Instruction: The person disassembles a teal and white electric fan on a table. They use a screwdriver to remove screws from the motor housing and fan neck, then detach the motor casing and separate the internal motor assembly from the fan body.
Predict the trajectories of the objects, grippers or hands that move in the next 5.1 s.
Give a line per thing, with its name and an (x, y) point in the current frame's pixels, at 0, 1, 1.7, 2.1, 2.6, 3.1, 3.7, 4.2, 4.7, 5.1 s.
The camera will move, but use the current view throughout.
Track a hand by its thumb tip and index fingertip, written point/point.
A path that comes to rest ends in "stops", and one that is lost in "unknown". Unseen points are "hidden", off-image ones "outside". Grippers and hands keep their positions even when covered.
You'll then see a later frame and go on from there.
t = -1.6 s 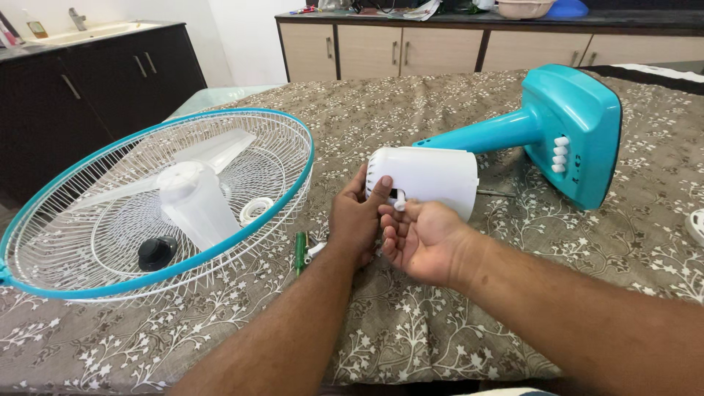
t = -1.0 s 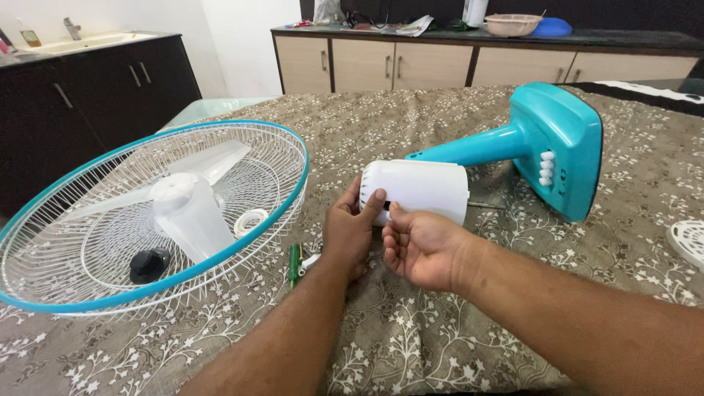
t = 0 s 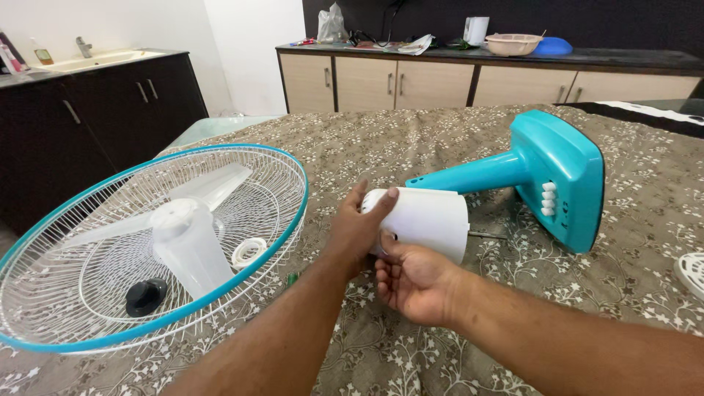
white plastic motor casing: (420, 220) (420, 222) (392, 222) (392, 221) (394, 221) (394, 222) (393, 223) (402, 224) (417, 226) (417, 229)
small white oscillation knob pin: hidden (390, 248) (392, 245) (393, 242) (395, 242) (395, 243) (386, 254) (341, 275) hidden hidden
left hand: (392, 194)/(362, 182) (391, 201)/(377, 197) (385, 244)/(402, 251) (394, 241)/(398, 256) (400, 239)/(404, 253) (398, 241)/(402, 255) (389, 259)/(387, 265) (349, 280)/(331, 258) (376, 191)/(363, 221) (397, 202)/(385, 206)
right hand: (383, 232)/(380, 257) (394, 248)/(384, 258) (406, 259)/(376, 188) (411, 261)/(375, 188) (412, 257)/(377, 189) (409, 261)/(377, 190) (413, 262)/(378, 191) (404, 243)/(394, 193) (468, 183)/(464, 198) (470, 164)/(454, 184)

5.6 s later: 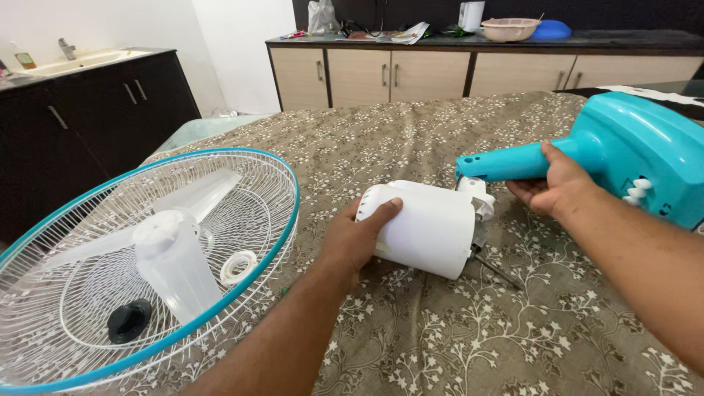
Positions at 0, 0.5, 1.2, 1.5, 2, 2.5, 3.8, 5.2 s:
white plastic motor casing: (420, 227) (415, 226) (412, 222) (391, 216) (362, 190) (367, 169) stops
teal fan base with neck: (616, 157) (615, 162) (627, 165) stops
metal fan motor assembly: (479, 233) (469, 230) (470, 230) (461, 228) (460, 214) (459, 218) (448, 218) (429, 217)
left hand: (397, 204)/(384, 201) (387, 199)/(381, 203) (383, 195)/(380, 202) (359, 191)/(351, 205) (324, 183)/(315, 209) (354, 174)/(322, 199) (469, 254)/(412, 216) (444, 250)/(398, 202)
right hand: (545, 142)/(528, 156) (542, 155)/(526, 171) (486, 215)/(487, 258) (494, 216)/(497, 255) (502, 210)/(498, 246) (496, 212)/(496, 248) (476, 253)/(489, 271) (558, 176)/(530, 186)

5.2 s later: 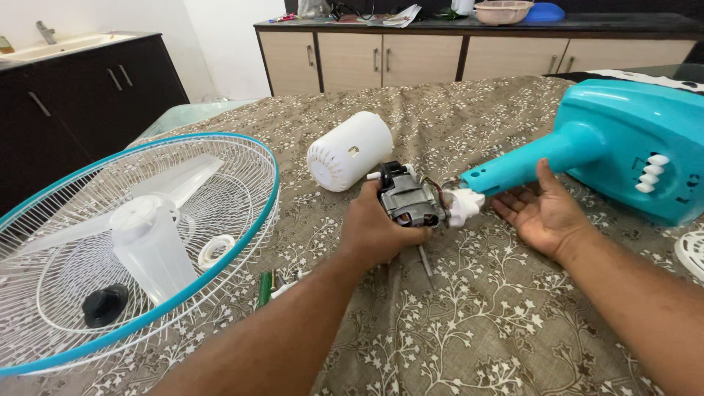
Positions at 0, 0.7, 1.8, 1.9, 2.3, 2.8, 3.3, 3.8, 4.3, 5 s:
teal fan base with neck: (611, 146) (600, 150) (595, 154) stops
metal fan motor assembly: (409, 201) (378, 210) (371, 216) (371, 216) (371, 216) (371, 216) (371, 216) (377, 213) (377, 214) (383, 215)
green-handled screwdriver: (265, 289) (265, 289) hidden hidden (235, 314) (278, 284) (417, 239) (482, 212) (480, 226) (479, 226)
left hand: (425, 235)/(381, 188) (390, 237)/(356, 192) (309, 292)/(307, 267) (296, 299)/(293, 275) (251, 333)/(246, 290) (291, 314)/(292, 279) (395, 259)/(392, 229) (361, 241)/(344, 208) (355, 199)/(360, 214) (396, 215)/(362, 204)
right hand: (542, 160)/(516, 172) (522, 173)/(512, 175) (432, 209)/(451, 192) (410, 224)/(422, 208) (374, 280)/(381, 275) (391, 269)/(391, 270) (423, 228)/(419, 238) (492, 193)/(485, 205) (481, 203)/(480, 220) (482, 205)/(481, 221)

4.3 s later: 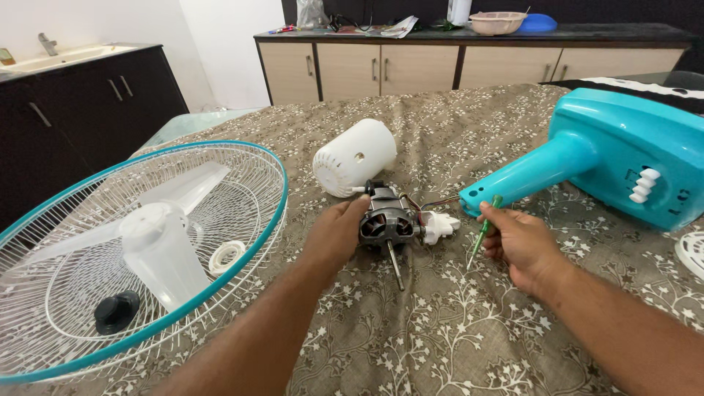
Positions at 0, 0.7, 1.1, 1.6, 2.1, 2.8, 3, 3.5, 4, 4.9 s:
metal fan motor assembly: (385, 219) (391, 220) (390, 221) (388, 219) (391, 220) (385, 219) (385, 221) (385, 217) (346, 195) (328, 177)
green-handled screwdriver: (485, 229) (485, 229) (486, 230) (489, 231) (551, 229) (542, 230) (538, 229) (535, 219) (533, 220) (537, 227)
left hand: (364, 204)/(368, 219) (404, 220)/(369, 209) (403, 217)/(366, 212) (394, 211)/(359, 215) (405, 261)/(347, 212) (364, 251)/(355, 255) (366, 250)/(359, 263) (359, 218)/(364, 250) (327, 188)/(336, 223) (334, 183)/(336, 210)
right hand: (485, 207)/(484, 224) (486, 209)/(485, 225) (486, 210)/(486, 227) (488, 212)/(487, 225) (531, 208)/(534, 216) (510, 224)/(522, 233) (508, 224)/(526, 235) (507, 220)/(518, 232) (507, 222)/(514, 235) (506, 222)/(522, 233)

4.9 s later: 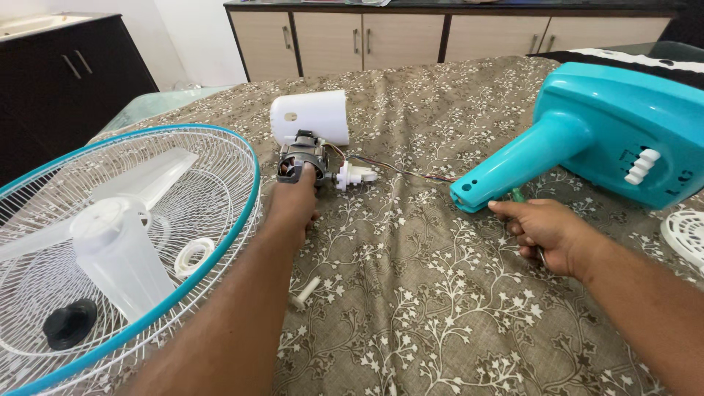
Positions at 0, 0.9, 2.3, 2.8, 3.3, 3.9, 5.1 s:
teal fan base with neck: (590, 133) (590, 133) (480, 131) (499, 143) (501, 146) (506, 146) (460, 155)
green-handled screwdriver: (523, 209) (578, 192) (471, 201) (524, 210) (528, 212) (526, 218) (434, 236)
left hand: (309, 167)/(312, 196) (362, 269)/(326, 242) (416, 291)/(395, 244) (415, 289)/(396, 240) (467, 230)/(431, 191) (475, 191)/(456, 188) (400, 225)/(386, 194)
right hand: (492, 205)/(508, 216) (544, 194)/(562, 206) (449, 206)/(471, 179) (500, 201)/(500, 210) (523, 200)/(507, 213) (523, 200)/(506, 215) (450, 226)/(435, 233)

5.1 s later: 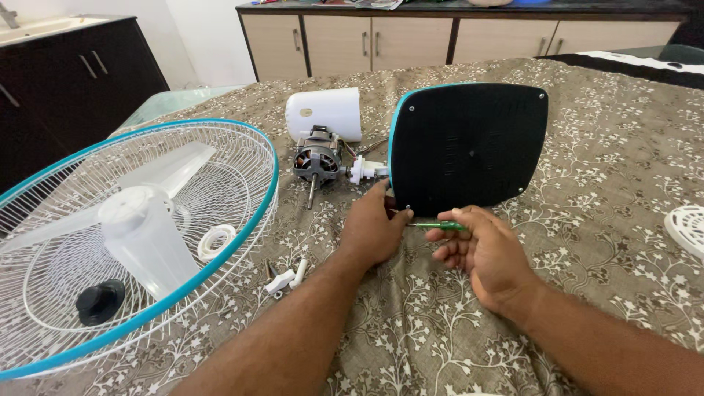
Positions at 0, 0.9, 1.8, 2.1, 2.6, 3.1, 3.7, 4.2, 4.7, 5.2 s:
green-handled screwdriver: (442, 225) (442, 232) (426, 220) (432, 243) (422, 228) (423, 228) (424, 219) (419, 243) (428, 241) (435, 228)
right hand: (458, 216)/(443, 223) (437, 239)/(427, 226) (439, 223)/(430, 244) (431, 230)/(413, 243) (428, 221)/(426, 235) (430, 220)/(423, 233) (429, 222)/(436, 230) (419, 227)/(410, 236) (420, 215)/(405, 228) (426, 222)/(418, 229)

